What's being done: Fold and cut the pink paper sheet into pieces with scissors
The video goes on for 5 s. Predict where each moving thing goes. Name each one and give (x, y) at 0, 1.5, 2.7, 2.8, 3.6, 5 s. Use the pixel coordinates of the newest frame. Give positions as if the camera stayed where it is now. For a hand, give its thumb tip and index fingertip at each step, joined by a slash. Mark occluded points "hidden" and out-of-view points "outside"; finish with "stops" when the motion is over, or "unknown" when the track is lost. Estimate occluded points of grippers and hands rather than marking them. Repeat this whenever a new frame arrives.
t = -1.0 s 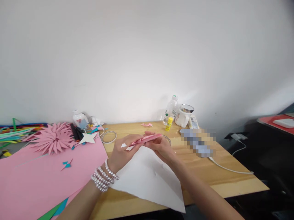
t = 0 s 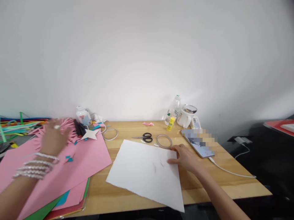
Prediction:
glossy white sheet: (147, 172) (117, 128) (116, 126) (115, 126) (112, 125) (117, 124)
black-handled scissors: (144, 137) (144, 137) (147, 129) (144, 131) (130, 144) (130, 144)
right hand: (170, 160)/(170, 152) (151, 160)/(146, 154) (152, 129)/(147, 131) (148, 131)/(145, 134) unknown

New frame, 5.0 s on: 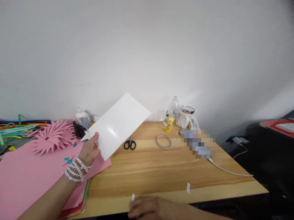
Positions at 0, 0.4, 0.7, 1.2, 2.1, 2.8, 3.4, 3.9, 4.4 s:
glossy white sheet: (117, 126) (124, 125) (125, 131) (153, 149) (178, 189) (179, 194) stops
pink paper sheet: (51, 172) (51, 172) (51, 172) (51, 172) (51, 172) (51, 172) (51, 172) (42, 186) (15, 171)
left hand: (99, 134)/(100, 130) (104, 132)/(105, 128) (105, 132)/(106, 130) (117, 151)/(118, 143) (99, 168)/(105, 168) (113, 169)/(119, 162) (101, 167)/(104, 163) (94, 162)/(102, 157) (59, 137)/(66, 134)
right hand: outside (162, 186)/(165, 168) unknown

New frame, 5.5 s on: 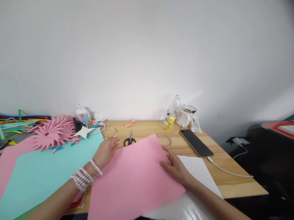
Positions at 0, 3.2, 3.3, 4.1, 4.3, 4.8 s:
pink paper sheet: (136, 180) (139, 162) (142, 162) (125, 125) (128, 127) (128, 133)
right hand: (161, 160)/(159, 146) (163, 144)/(159, 135) (163, 138)/(158, 131) (152, 161)/(153, 164) (150, 162)/(154, 163) (149, 149)/(143, 151)

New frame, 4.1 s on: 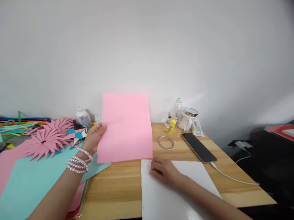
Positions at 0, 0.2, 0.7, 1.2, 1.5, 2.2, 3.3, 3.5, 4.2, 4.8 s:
pink paper sheet: (125, 128) (128, 131) (128, 138) (132, 157) (129, 141) (145, 136) (130, 169) (130, 169) (134, 171) (135, 170)
left hand: (109, 127)/(108, 124) (111, 129)/(110, 126) (113, 130)/(113, 126) (119, 130)/(132, 125) (109, 121)/(125, 119) (117, 126)/(124, 122) (124, 133)/(122, 130) (123, 132)/(120, 129) (116, 128)/(115, 130) (114, 128)/(114, 127)
right hand: (154, 167)/(155, 170) (152, 168)/(156, 169) (150, 154)/(144, 157) (135, 146)/(136, 148) (135, 129)/(136, 132) (146, 111)/(147, 109) (137, 146)/(138, 146) (137, 149)/(137, 149) (139, 149)/(137, 149) (139, 150)/(139, 150)

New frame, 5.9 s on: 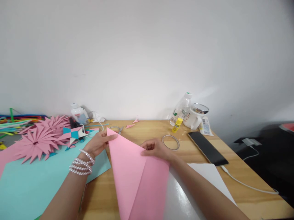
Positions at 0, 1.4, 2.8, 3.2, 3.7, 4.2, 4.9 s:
pink paper sheet: (138, 178) (142, 146) (150, 141) (151, 137) stops
left hand: (118, 136)/(117, 135) (116, 130)/(114, 129) (110, 126)/(109, 126) (110, 127)/(111, 128) (111, 127)/(111, 128) (111, 127)/(109, 128) (109, 127)/(106, 126)
right hand: (142, 155)/(140, 153) (148, 126)/(145, 126) (153, 125)/(153, 124) (157, 122)/(159, 122) (158, 123)/(159, 122) stops

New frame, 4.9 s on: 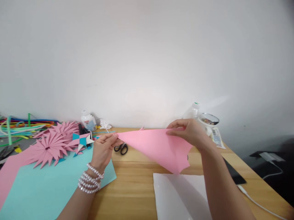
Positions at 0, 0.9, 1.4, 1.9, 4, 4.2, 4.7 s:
pink paper sheet: (161, 148) (162, 148) (160, 147) (153, 145) hidden (164, 204) (163, 197)
left hand: (118, 136)/(115, 134) (116, 135)/(114, 133) (115, 134)/(113, 133) (134, 142)/(133, 124) (124, 172)/(125, 170) (115, 180)/(117, 174) (131, 195)/(136, 179)
right hand: (168, 132)/(169, 133) (168, 132)/(169, 133) (168, 130)/(169, 134) (164, 129)/(163, 137) unknown

